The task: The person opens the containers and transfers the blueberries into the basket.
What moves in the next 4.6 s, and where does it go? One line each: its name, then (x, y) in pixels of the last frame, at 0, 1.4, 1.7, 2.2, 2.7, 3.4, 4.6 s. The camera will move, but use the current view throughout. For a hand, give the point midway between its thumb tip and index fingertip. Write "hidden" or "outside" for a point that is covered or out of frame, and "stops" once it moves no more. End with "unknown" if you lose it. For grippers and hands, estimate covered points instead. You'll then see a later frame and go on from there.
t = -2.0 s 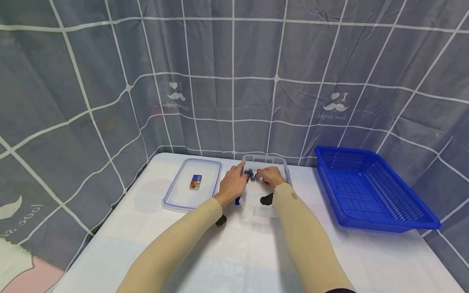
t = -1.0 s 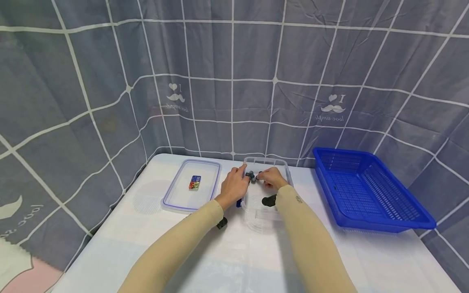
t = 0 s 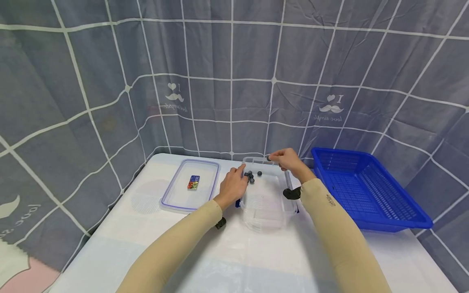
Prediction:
blueberry: (268, 158) (339, 169) (340, 176) hidden hidden (333, 184) (333, 184)
right hand: (267, 158) (341, 169) (343, 177) (338, 176) (307, 156) (273, 159) (258, 170)

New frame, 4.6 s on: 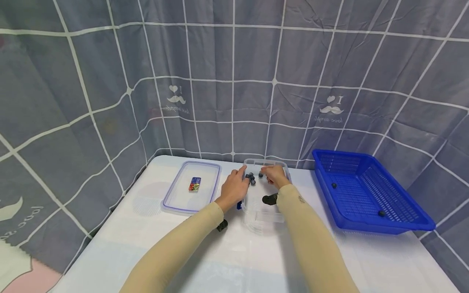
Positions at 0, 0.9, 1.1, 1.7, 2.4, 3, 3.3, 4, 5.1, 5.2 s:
blueberry: (261, 175) (261, 175) (259, 175) (259, 176) (259, 167) (264, 157) (275, 155) (319, 159) (343, 194) (343, 194)
right hand: (259, 171) (257, 176) (257, 176) (257, 177) (257, 166) (264, 156) (275, 155) (318, 159) (354, 187) (353, 186)

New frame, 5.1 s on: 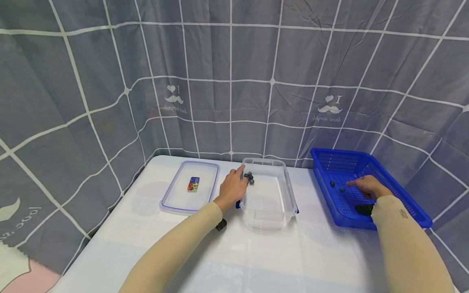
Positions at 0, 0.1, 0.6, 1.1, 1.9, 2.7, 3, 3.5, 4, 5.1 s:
blueberry: (251, 181) (251, 181) (251, 181) (251, 181) (251, 181) (251, 181) (251, 181) (252, 181) (253, 182) (255, 165)
right hand: (352, 186) (351, 185) (319, 163) (286, 159) (255, 168) (250, 179) (250, 180) (250, 181) (250, 181) (253, 166)

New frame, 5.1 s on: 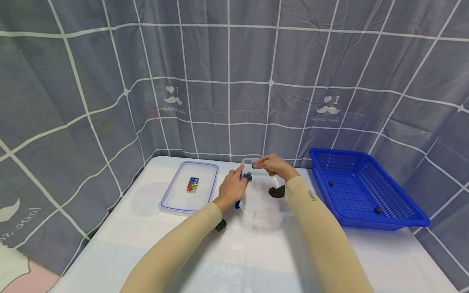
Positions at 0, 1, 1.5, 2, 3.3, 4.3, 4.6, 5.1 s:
blueberry: (254, 165) (302, 158) (328, 167) (334, 179) hidden hidden hidden hidden
right hand: (252, 166) (301, 158) (327, 167) (332, 180) (288, 165) (255, 170) (250, 173) (246, 181)

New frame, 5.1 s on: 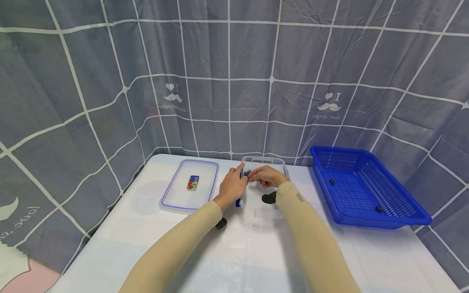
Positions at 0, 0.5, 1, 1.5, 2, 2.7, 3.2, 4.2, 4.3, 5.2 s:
blueberry: (248, 177) hidden hidden hidden hidden (251, 173) (260, 164) (297, 155) (303, 155) (333, 169)
right hand: (247, 179) (246, 182) (244, 182) (244, 182) (244, 183) (250, 173) (259, 165) (298, 156) (303, 156) (333, 170)

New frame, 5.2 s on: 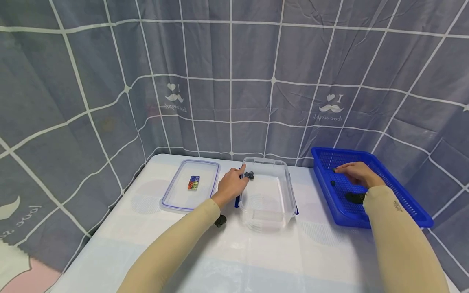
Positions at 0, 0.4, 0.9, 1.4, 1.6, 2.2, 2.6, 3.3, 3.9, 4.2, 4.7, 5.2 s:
blueberry: (334, 170) (338, 175) (335, 180) stops
right hand: (334, 172) (335, 175) (321, 162) (295, 158) (284, 158) (258, 163) (251, 167) (249, 174) stops

